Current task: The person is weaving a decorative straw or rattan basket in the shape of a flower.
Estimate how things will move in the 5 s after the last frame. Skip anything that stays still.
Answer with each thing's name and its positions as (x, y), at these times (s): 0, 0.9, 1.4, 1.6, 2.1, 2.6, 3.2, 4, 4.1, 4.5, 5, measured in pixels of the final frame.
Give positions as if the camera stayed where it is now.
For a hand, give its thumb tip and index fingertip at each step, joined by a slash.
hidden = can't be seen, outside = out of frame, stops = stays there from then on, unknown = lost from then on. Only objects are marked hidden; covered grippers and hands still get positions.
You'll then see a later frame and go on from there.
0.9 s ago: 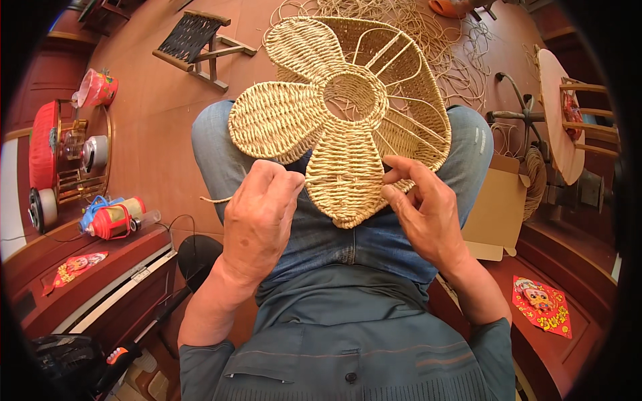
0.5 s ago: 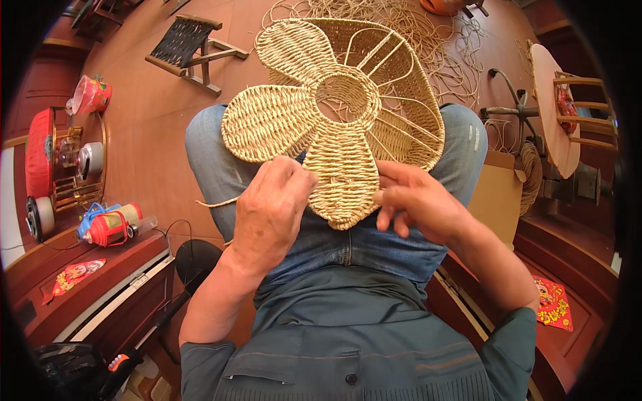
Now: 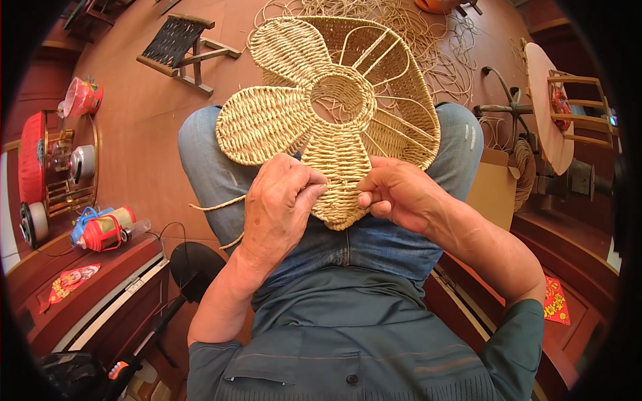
strand of straw cord: (229, 203) (239, 199) (236, 200) (237, 200) (242, 197) (259, 196) stops
left hand: (317, 186)/(317, 180) (333, 186)/(331, 183) (325, 181)/(322, 176) (325, 186)/(324, 180) (332, 187)/(330, 183) (353, 184)/(354, 178) (347, 189)/(355, 179) (352, 186)/(376, 160) (350, 189)/(369, 162) (353, 183)/(372, 165) (355, 184)/(367, 159)
right hand: (362, 186)/(346, 167) (366, 190)/(349, 161) (365, 192)/(341, 163) (364, 189)/(340, 162) (364, 191)/(340, 160) (373, 181)/(362, 162) (368, 183)/(358, 164) (376, 186)/(357, 160) (375, 186)/(356, 159) (376, 186)/(361, 157) (396, 184)/(391, 149)

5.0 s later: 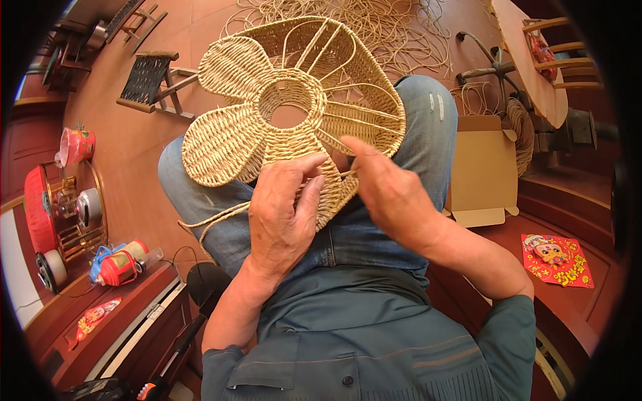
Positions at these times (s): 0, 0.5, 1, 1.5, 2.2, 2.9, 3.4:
flower-shaped woven straw basket: (295, 120) (284, 121) (284, 123) (284, 124) (282, 125) (287, 126) (289, 119)
strand of straw cord: (231, 212) (421, 147) (287, 137) (339, 105) (347, 116) (357, 110) (450, 51)
left hand: (320, 184)/(323, 156) (389, 171)/(381, 164) (100, 172)/(122, 151) (267, 210)/(258, 179) (260, 193)/(258, 192) (277, 199)/(265, 196) (358, 181)/(354, 173)
right hand: (366, 175)/(351, 140) (486, 116)/(481, 69) (403, 125)/(397, 139) (445, 104)/(433, 118) (449, 112)/(441, 128) (460, 113)/(453, 128) (536, 102)/(528, 103)

